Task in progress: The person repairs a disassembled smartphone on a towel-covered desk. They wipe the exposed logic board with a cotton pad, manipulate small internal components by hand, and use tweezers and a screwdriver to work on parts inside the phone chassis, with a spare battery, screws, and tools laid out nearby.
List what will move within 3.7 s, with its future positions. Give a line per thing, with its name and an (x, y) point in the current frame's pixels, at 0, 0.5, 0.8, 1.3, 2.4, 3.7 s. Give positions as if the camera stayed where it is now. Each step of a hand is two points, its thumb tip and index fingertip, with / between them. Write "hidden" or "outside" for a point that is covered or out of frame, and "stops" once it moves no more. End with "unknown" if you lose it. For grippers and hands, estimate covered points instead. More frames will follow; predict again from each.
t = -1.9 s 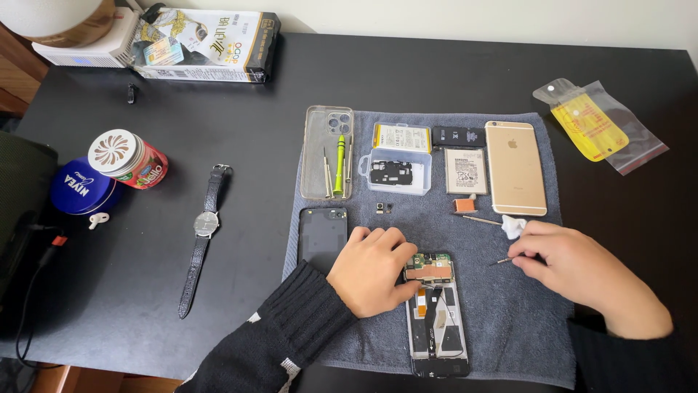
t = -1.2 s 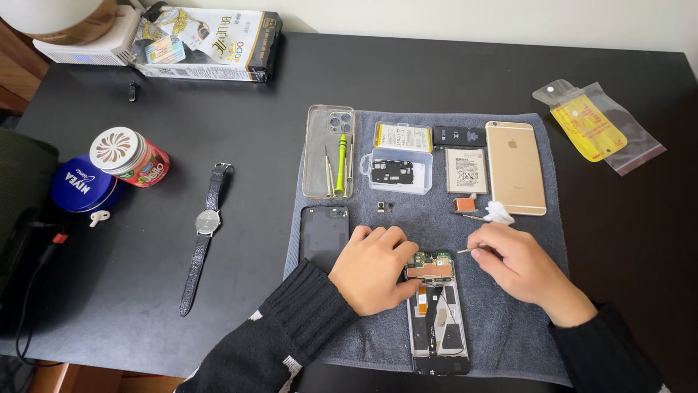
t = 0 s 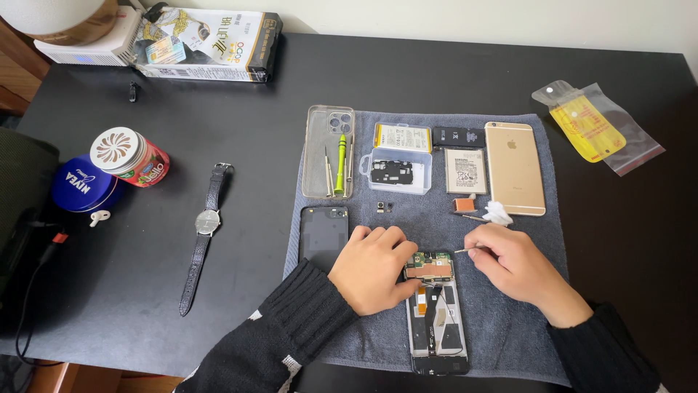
thin silver screwdriver: (474, 249) (473, 249) (471, 247) (450, 254) (449, 252) (522, 225)
right hand: (474, 247)/(469, 254) (472, 248)/(465, 254) (471, 246)/(463, 252) (450, 253)/(444, 263) (450, 251)/(446, 261) (513, 225)/(508, 219)

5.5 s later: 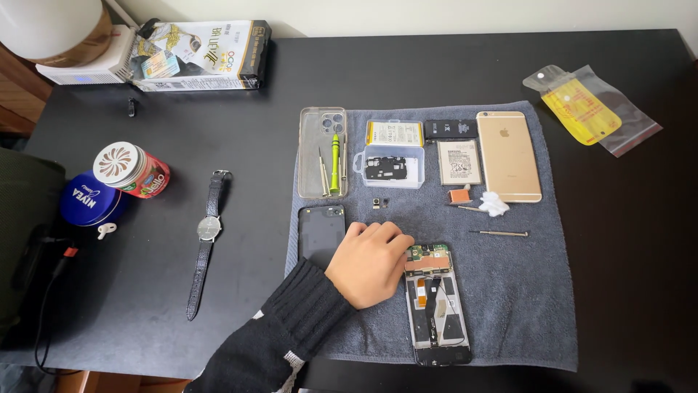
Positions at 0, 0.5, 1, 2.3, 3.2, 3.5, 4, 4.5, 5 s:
square silver-edged camera module: (376, 202) (376, 202) (376, 202) (376, 203) (376, 203) (401, 234) (401, 236) (402, 234) hidden
opened smartphone chassis: (436, 303) (436, 303) (437, 302) (429, 284) stops
left hand: (403, 259)/(405, 249) (396, 254)/(405, 250) (401, 255)/(405, 249) (370, 219)/(369, 209) (376, 212)/(372, 202) (401, 243)/(397, 231) (402, 247)/(399, 234) (397, 243)/(396, 240) (397, 245)/(394, 249)

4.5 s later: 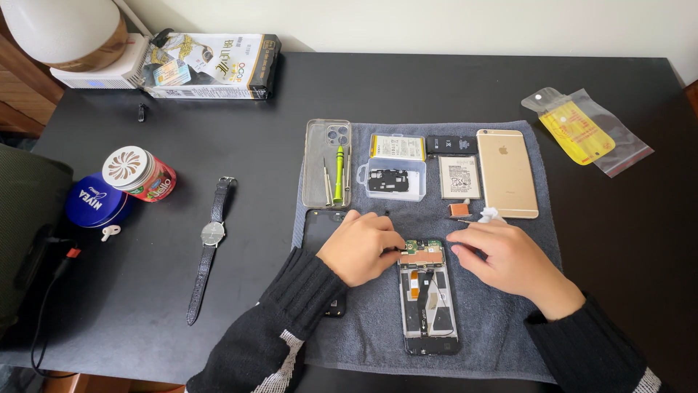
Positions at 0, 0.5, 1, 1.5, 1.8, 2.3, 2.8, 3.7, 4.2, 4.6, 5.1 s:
tiny black camera module: (387, 213) (387, 213) (387, 213) (387, 213) hidden hidden hidden (428, 254) (430, 256) (424, 243) (420, 242)
left hand: (398, 254)/(397, 251) (397, 256)/(395, 260) (398, 257)/(397, 260) (397, 258)/(391, 260) (380, 229)/(381, 220) (382, 222)/(383, 213) (386, 226)/(386, 220) (425, 262)/(419, 256) (425, 263)/(417, 253) (399, 241)/(396, 236) (399, 241)/(398, 237)
right hand: (458, 247)/(443, 240) (458, 248)/(443, 241) (456, 248)/(443, 243) (454, 249)/(442, 244) (456, 248)/(444, 244) (452, 248)/(441, 245) (451, 247)/(440, 246) (435, 256)/(429, 254) (435, 257)/(432, 257) (431, 237)/(429, 245) (431, 239)/(427, 246)

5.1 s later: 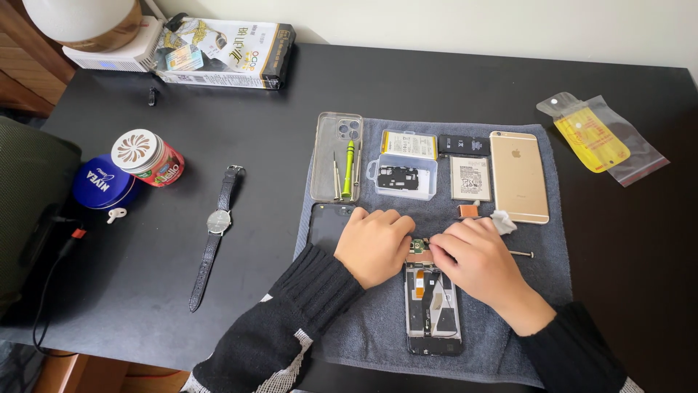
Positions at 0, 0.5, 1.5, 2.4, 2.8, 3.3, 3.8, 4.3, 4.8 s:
left hand: (406, 240)/(404, 235) (405, 241)/(404, 236) (412, 254)/(417, 250) (407, 246)/(409, 245) (405, 242)/(407, 244) (418, 255)/(418, 251) (409, 247)/(400, 248) stops
right hand: (438, 239)/(434, 245) (438, 240)/(434, 248) (442, 243)/(434, 251) (437, 249)/(435, 261) (461, 236)/(452, 240) (460, 256)/(459, 259) (433, 275)/(425, 268) (428, 272)/(432, 272) (422, 273)/(431, 276)

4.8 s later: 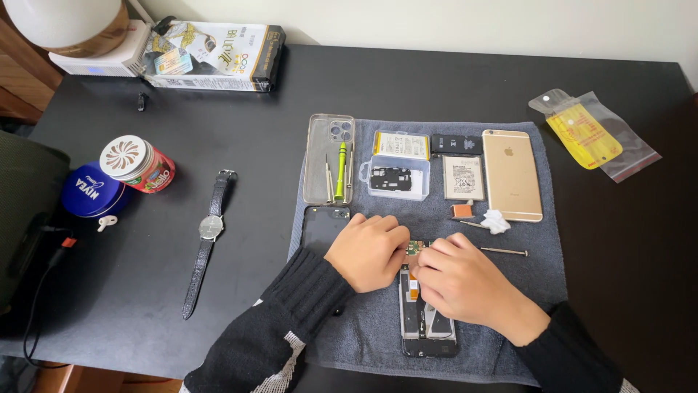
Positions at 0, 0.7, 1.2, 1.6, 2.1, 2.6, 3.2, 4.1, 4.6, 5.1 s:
white cotton pad: (495, 222) (495, 222) (495, 222) (495, 222) (495, 222) (495, 222) (495, 222) (439, 264) stops
left hand: (400, 247)/(395, 250) (415, 261)/(397, 250) (421, 260)/(397, 250) (420, 259)/(397, 250) (410, 261)/(398, 252) (411, 262)/(398, 251) (411, 262)/(397, 250) (414, 278)/(410, 248) stops
right hand: (416, 274)/(426, 277) (439, 270)/(443, 280) (442, 267)/(443, 271) (441, 271)/(431, 271) (443, 265)/(438, 280) (442, 268)/(440, 280) (454, 258)/(449, 262) (442, 261)/(441, 259) (449, 276)/(433, 271) (449, 274)/(443, 268)

